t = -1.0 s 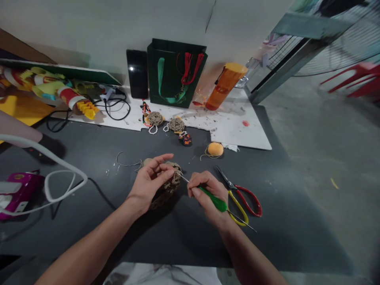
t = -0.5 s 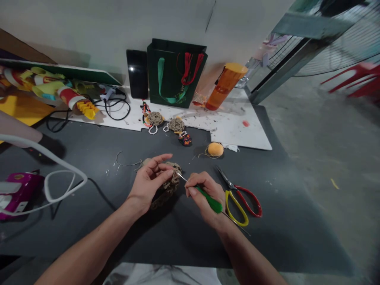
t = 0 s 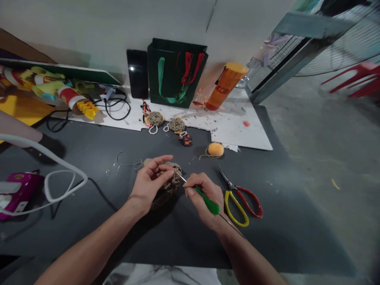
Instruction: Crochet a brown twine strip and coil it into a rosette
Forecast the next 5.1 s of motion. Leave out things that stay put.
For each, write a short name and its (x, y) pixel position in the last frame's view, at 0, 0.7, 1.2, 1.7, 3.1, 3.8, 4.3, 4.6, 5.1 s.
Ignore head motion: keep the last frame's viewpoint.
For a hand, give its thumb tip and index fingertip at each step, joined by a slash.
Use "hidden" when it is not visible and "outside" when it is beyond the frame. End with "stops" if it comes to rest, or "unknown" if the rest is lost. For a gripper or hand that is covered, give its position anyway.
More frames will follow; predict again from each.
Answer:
green-handled crochet hook: (208, 202) (202, 203) (204, 202) (202, 198) (212, 181) (209, 195) (205, 192) (202, 193) (205, 189)
right hand: (188, 188)/(186, 189) (185, 188)/(181, 189) (185, 186)/(183, 187) (184, 185)/(183, 180) (196, 174)/(196, 176) (187, 182)/(183, 180) (186, 177)/(186, 182) (181, 180)/(184, 182) (187, 175)/(187, 179)

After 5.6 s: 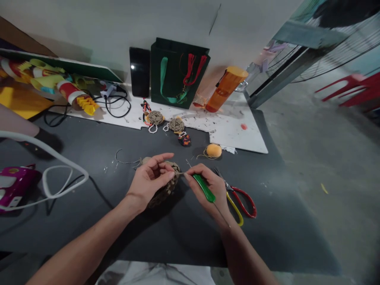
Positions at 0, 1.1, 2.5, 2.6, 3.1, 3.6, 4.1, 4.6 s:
green-handled crochet hook: (205, 188) (212, 192) (197, 196) (200, 194) (212, 201) (208, 202) (208, 202) (204, 203)
left hand: (176, 172)/(173, 156) (175, 173)/(172, 157) (181, 177)/(180, 167) (180, 176)/(179, 166) (176, 172)/(175, 163) (174, 171)/(172, 162) (174, 171)/(172, 162) (175, 173)/(174, 164)
right hand: (187, 174)/(186, 179) (192, 176)/(193, 179) (184, 183)/(179, 180) (187, 180)/(182, 178) (190, 185)/(190, 185) (186, 188)/(185, 191) (185, 188)/(184, 191) (184, 189)/(181, 193)

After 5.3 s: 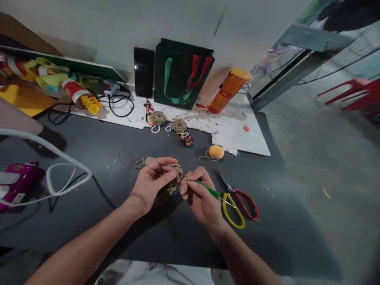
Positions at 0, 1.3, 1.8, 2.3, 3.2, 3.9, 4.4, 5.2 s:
green-handled crochet hook: (209, 190) (208, 192) (207, 190) (211, 196) (218, 189) (217, 197) (214, 195) (208, 197)
left hand: (180, 173)/(176, 163) (180, 172)/(172, 170) (180, 172)/(173, 172) (176, 176)/(172, 176) (181, 176)/(176, 173) (178, 175)/(175, 166) (178, 176)/(177, 167) (182, 176)/(179, 168)
right hand: (190, 181)/(193, 183) (188, 179)/(192, 183) (187, 178)/(192, 182) (190, 185)/(192, 187) (198, 183)/(200, 186) (192, 185)/(195, 187) (194, 179)/(188, 180) (189, 177)/(188, 183)

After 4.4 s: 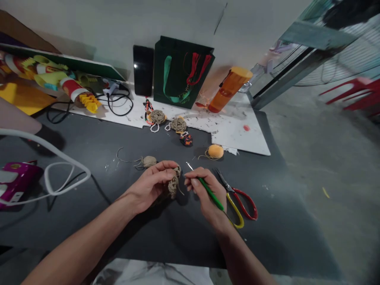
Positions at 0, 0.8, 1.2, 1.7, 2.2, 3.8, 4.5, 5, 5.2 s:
green-handled crochet hook: (212, 195) (207, 196) (203, 197) (199, 200) (206, 197) hidden (203, 206) (205, 210) (201, 209)
right hand: (193, 178)/(186, 180) (188, 176)/(186, 183) (183, 178)/(183, 183) (180, 181)/(180, 186) (188, 177)/(183, 175) unknown

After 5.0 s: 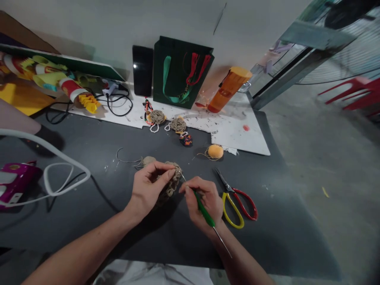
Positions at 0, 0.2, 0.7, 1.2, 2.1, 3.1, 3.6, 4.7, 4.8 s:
green-handled crochet hook: (205, 211) (201, 210) (199, 210) (195, 209) (191, 212) (192, 210) (196, 210) stops
left hand: (176, 172)/(173, 171) (176, 171)/(172, 170) (173, 175)/(175, 173) (177, 174)/(174, 172) (175, 168)/(169, 167) (182, 176)/(176, 172) stops
right hand: (186, 187)/(185, 188) (183, 188)/(181, 190) (183, 186)/(181, 187) (180, 187)/(177, 187) (178, 190)/(172, 189) (178, 188)/(175, 188) (180, 188)/(177, 188) (179, 188)/(175, 190) (178, 188)/(174, 191)

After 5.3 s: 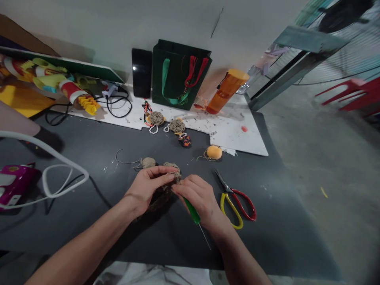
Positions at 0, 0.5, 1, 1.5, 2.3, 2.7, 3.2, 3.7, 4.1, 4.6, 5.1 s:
green-handled crochet hook: (193, 212) (193, 213) (192, 214) (195, 218) (197, 199) (205, 199) (190, 211) (203, 192) (204, 189) (211, 207) (206, 210)
crocheted brown twine strip: (167, 190) (166, 188) (168, 187) (168, 186) (170, 187) (173, 184) (168, 188) (174, 185) (175, 185) (168, 187) (166, 188)
left hand: (178, 176)/(176, 170) (175, 175)/(174, 169) (175, 174)/(173, 168) (174, 173)/(172, 168) (179, 178)/(178, 167) (183, 184)/(181, 172) (179, 177)/(178, 170) (180, 182)/(179, 168) (180, 180)/(179, 166) (176, 173)/(173, 162) (176, 171)/(170, 162)
right hand: (176, 193)/(171, 193) (176, 194)/(171, 194) (175, 193)/(171, 195) (172, 203)/(170, 209) (181, 181)/(179, 185) (181, 182)/(183, 184) (175, 191)/(170, 194) (182, 177)/(181, 175) (185, 175)/(185, 178) (188, 189)/(189, 189) (183, 190)/(180, 198)

